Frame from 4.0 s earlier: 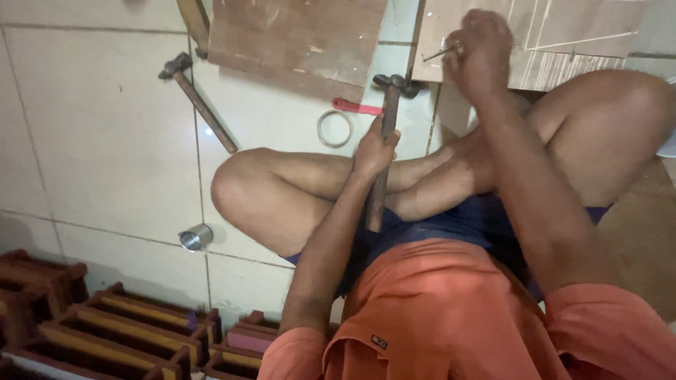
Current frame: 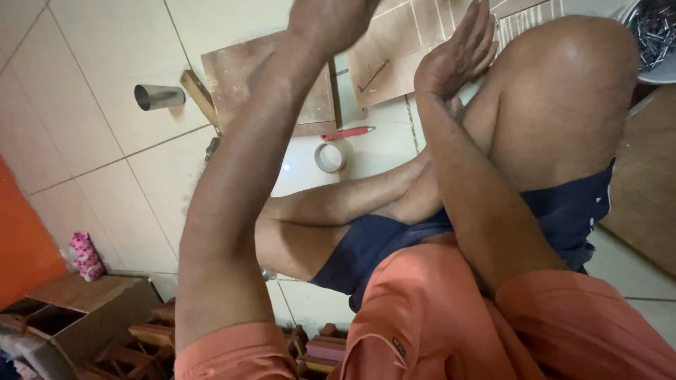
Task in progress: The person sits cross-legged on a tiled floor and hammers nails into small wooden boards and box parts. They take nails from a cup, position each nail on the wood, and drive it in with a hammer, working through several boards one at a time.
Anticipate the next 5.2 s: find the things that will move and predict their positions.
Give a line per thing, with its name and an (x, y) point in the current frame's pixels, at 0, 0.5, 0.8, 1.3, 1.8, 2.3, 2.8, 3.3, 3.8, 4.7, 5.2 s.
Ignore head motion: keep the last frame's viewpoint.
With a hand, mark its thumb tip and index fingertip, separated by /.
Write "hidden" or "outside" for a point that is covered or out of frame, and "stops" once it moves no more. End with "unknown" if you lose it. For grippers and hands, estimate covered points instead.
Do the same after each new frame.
large hammer with long dark wooden handle: hidden (319, 37) (328, 93) (339, 162) (381, 173) (384, 170) stops
long steel nail: (373, 77) (373, 77) (373, 77) (373, 77) (370, 83) (371, 83) (373, 85) (368, 94) (363, 97) (350, 99) (352, 96)
large plywood panel with pale stripes: (444, 37) (444, 37) (444, 37) (444, 37) (444, 37) (444, 37) (431, 44) (425, 45) (433, 40) (428, 39) (432, 32)
right hand: (457, 34)/outside (455, 35)/outside (452, 37)/outside (435, 34)/(440, 9) (398, 71)/(395, 67) (399, 66)/(406, 62) (408, 69)/(414, 65) (401, 92)/(403, 87) (388, 104)/(396, 99) (388, 99)/(363, 65) (390, 93)/(365, 60)

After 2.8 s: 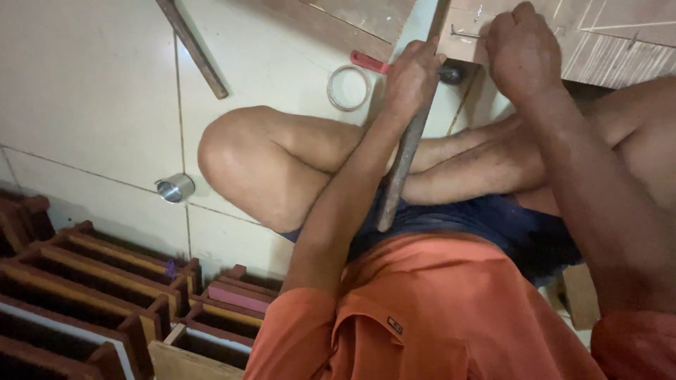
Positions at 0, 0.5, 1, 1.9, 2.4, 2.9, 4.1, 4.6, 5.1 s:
long steel nail: (467, 35) (461, 43) (456, 44) (442, 36) (441, 33) (460, 56) (452, 49) (463, 51) (465, 50)
large plywood panel with pale stripes: (565, 32) (564, 29) (571, 29) (570, 25) (572, 18) (598, 19) (596, 28) (611, 23) (611, 23)
left hand: (442, 53)/(438, 34) (443, 56)/(438, 38) (442, 56)/(437, 39) (441, 49)/(433, 54) (441, 44)/(428, 55) (465, 56)/(454, 78) (434, 53)/(427, 58) (443, 60)/(434, 65) (440, 66)/(440, 66)
right hand: (495, 38)/(503, 38) (476, 60)/(481, 56) (456, 66)/(465, 65) (456, 60)/(468, 1) (459, 53)/outside (479, 29)/outside (460, 72)/(490, 12) (503, 26)/outside (509, 19)/outside

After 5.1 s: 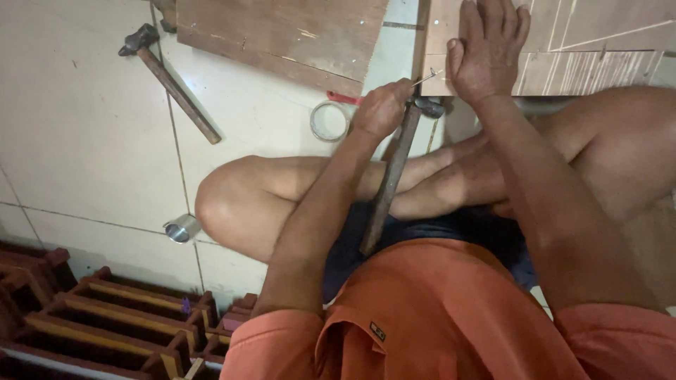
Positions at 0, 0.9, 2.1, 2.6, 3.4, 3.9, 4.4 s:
left hand: (405, 93)/(406, 92) (401, 92)/(403, 93) (413, 80)/(408, 82) (414, 92)/(408, 91) (415, 79)/(408, 81) (419, 88)/(412, 92) (412, 84)/(407, 86)

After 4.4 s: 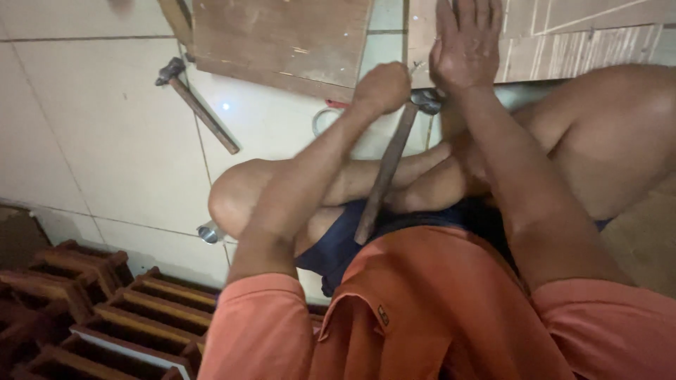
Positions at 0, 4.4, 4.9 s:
large hammer with long dark wooden handle: (389, 161) (404, 49) (412, 44)
left hand: (406, 84)/(402, 87) (385, 60)/(382, 32) (393, 57)/(390, 31)
right hand: (447, 44)/(445, 7) outside outside

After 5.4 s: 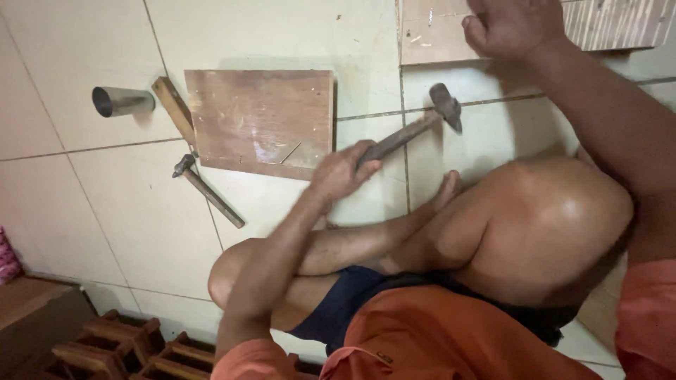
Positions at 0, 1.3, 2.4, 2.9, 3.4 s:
large hammer with long dark wooden handle: (391, 142) (358, 70) (208, 80) (135, 113) (338, 59)
left hand: (378, 162)/(371, 141) (362, 105)/(373, 91) (291, 137)/(308, 111) (208, 157)/(220, 114) (335, 102)/(340, 89)
right hand: (472, 24)/(484, 18) (462, 22)/(473, 10) stops

